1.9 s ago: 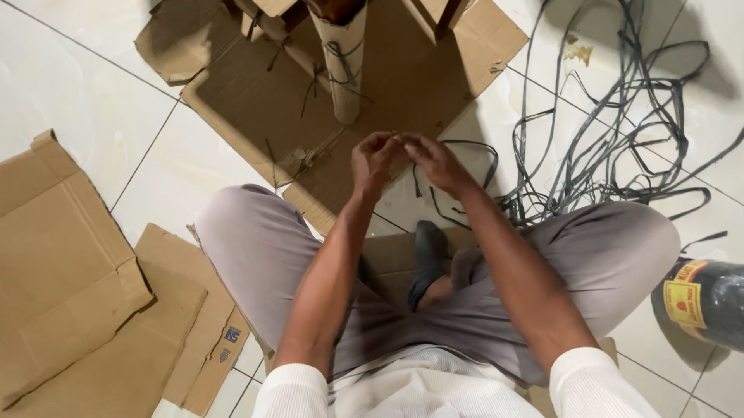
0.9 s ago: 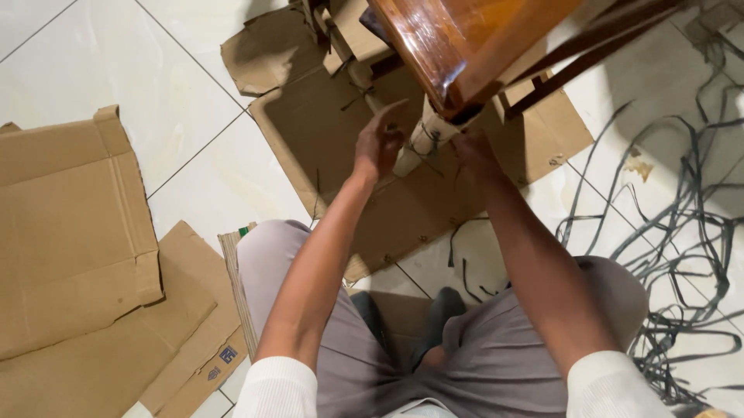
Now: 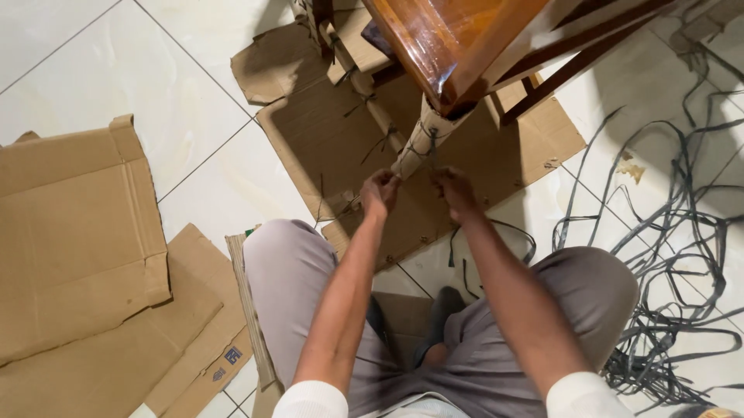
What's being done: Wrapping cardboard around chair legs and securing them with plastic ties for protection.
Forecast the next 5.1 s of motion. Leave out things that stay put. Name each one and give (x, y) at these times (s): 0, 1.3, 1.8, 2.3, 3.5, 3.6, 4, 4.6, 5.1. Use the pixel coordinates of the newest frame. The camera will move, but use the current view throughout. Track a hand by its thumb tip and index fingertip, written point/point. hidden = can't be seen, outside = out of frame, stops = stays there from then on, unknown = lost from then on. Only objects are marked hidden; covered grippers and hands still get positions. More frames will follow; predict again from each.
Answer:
short black plastic tie: (414, 158) (401, 173) stops
left hand: (396, 177)/(395, 177) (393, 180)/(391, 182) (394, 178)/(390, 179) (401, 180)/(403, 173) (399, 188)/(396, 184) (394, 185)/(391, 181) (387, 178)/(382, 179) (395, 188)/(394, 183) (381, 174)/(379, 175)
right hand: (436, 170)/(432, 173) (409, 177)/(410, 179) (409, 181)/(406, 176) (408, 181)/(408, 181) (410, 182)/(412, 177) (410, 181)/(414, 178) (415, 177)/(421, 173) (421, 178)/(418, 177) (422, 183)/(423, 192)

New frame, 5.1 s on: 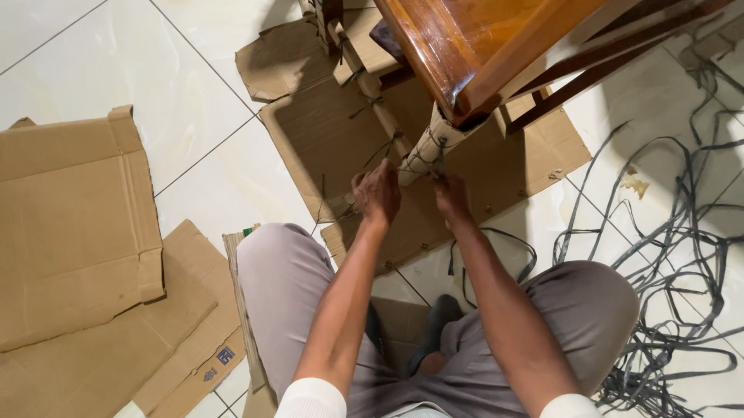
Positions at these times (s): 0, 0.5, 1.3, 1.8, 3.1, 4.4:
left hand: (394, 170)/(392, 171) (408, 188)/(408, 182) (409, 172)/(406, 174) (408, 172)/(406, 170) (409, 178)/(408, 172) (397, 171)/(394, 170)
right hand: (433, 181)/(434, 189) (424, 179)/(421, 174) (418, 179)/(418, 174) (419, 175)/(421, 171) (417, 177)/(417, 174) (447, 173)/(449, 173)

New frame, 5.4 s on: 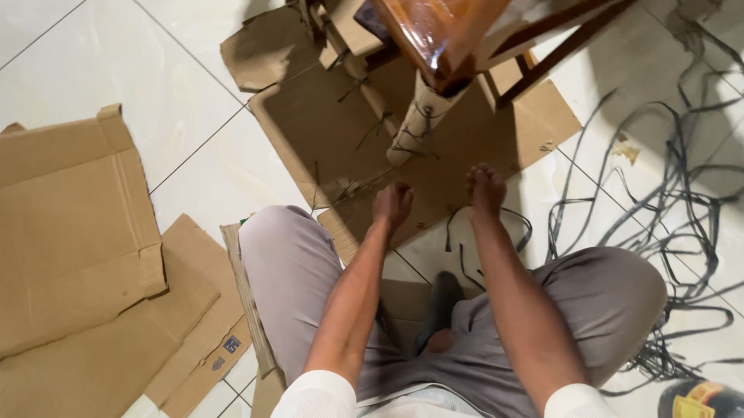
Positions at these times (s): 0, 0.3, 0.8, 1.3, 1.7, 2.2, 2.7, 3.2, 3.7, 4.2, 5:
short black plastic tie: hidden hidden hidden hidden hidden (533, 260) (538, 193) (502, 194) (470, 195) (435, 199) (402, 198)
left hand: (412, 192)/(410, 188) (427, 185)/(422, 172) (410, 186)/(403, 171) (459, 231)/(460, 228) (461, 240)/(461, 235) (457, 238)/(456, 234) (509, 233)/(511, 212) (495, 194)/(496, 206) (452, 180)/(449, 191) (385, 165)/(391, 172) (370, 180)/(381, 183)
right hand: (479, 169)/(482, 164) (474, 195)/(470, 190) (508, 230)/(508, 225) (567, 247)/(564, 242) (559, 267)/(559, 265) (529, 275)/(533, 263) (534, 210)/(526, 212) (514, 203)/(503, 198) (486, 206)/(484, 214) (475, 209)/(473, 219) (415, 199)/(420, 202)

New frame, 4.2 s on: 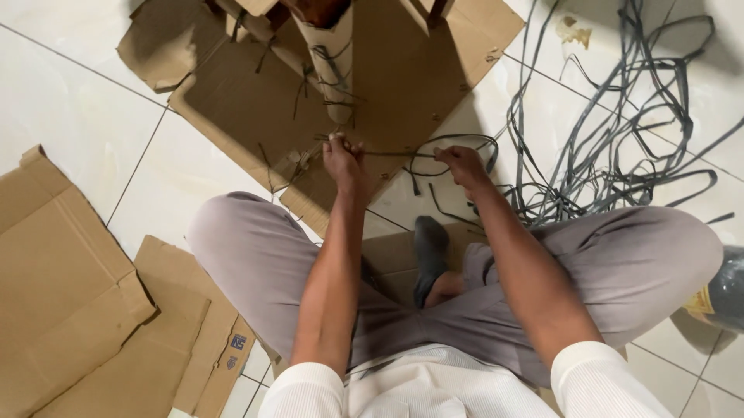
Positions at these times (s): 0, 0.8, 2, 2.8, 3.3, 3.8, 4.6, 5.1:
short black plastic tie: (393, 153) (356, 163) (335, 107) (387, 82) (350, 120) (339, 120) (346, 121) (343, 126)
left hand: (332, 134)/(341, 139) (319, 154)/(331, 153) (229, 137)/(230, 135) (262, 148)/(256, 147) (322, 122)/(314, 106) (324, 114)/(325, 116) (341, 131)/(343, 136) (346, 130)/(350, 134)
right hand: (436, 152)/(438, 162) (368, 160)/(375, 162) (346, 93)/(357, 79) (388, 81)/(395, 74) (367, 78)/(376, 78) (370, 84)/(376, 89) (365, 132)/(364, 136) (348, 142)/(350, 152)

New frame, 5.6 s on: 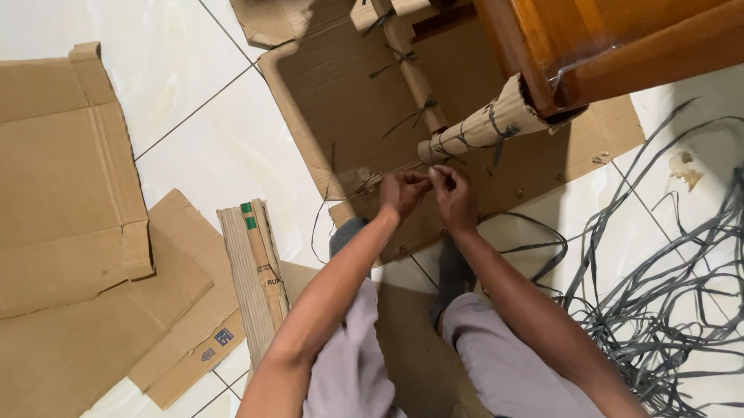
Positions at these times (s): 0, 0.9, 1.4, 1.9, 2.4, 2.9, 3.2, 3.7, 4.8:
left hand: (431, 179)/(430, 180) (422, 185)/(418, 185) (425, 164)/(429, 166) (427, 173)/(429, 169) (421, 172)/(422, 169) (411, 156)/(408, 153) (409, 150)/(406, 149) (411, 169)/(421, 160) (427, 155)/(427, 153)
right hand: (433, 173)/(435, 169) (435, 182)/(433, 171) (435, 176)/(436, 169) (436, 170)/(435, 166) (437, 175)/(439, 165) (459, 166)/(458, 163) (462, 159)/(460, 168) (450, 177)/(451, 178) (436, 166)/(434, 157)

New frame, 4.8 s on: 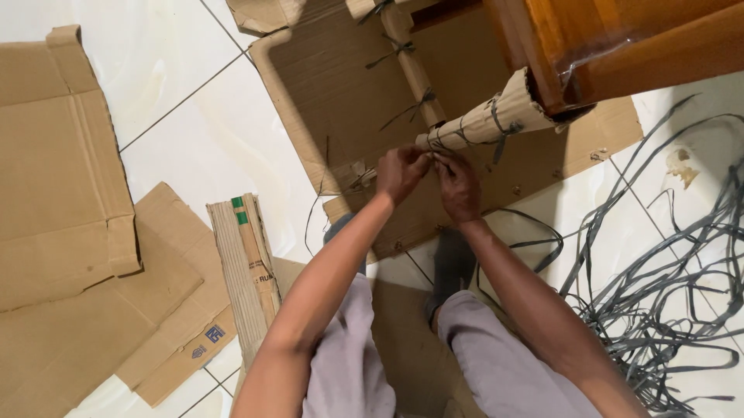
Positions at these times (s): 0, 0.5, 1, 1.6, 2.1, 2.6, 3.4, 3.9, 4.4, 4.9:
short black plastic tie: (431, 149) (434, 147) (433, 147) (432, 146) (431, 144) (432, 149) (449, 131) stops
left hand: (429, 152)/(428, 149) (430, 154)/(425, 152) (427, 156)/(422, 153) (426, 154)/(428, 148) (428, 151)/(426, 151) (423, 144)/(424, 141) (415, 192)/(415, 184) (385, 228)/(391, 217) (382, 213)/(384, 206) outside
right hand: (437, 163)/(435, 154) (439, 156)/(441, 152) (436, 162)/(436, 153) (436, 158)/(435, 152) (438, 161)/(437, 152) (440, 170)/(448, 173) (424, 207)/(425, 200) (435, 231)/(433, 213) (450, 248)/(444, 231) (456, 248)/(451, 232)

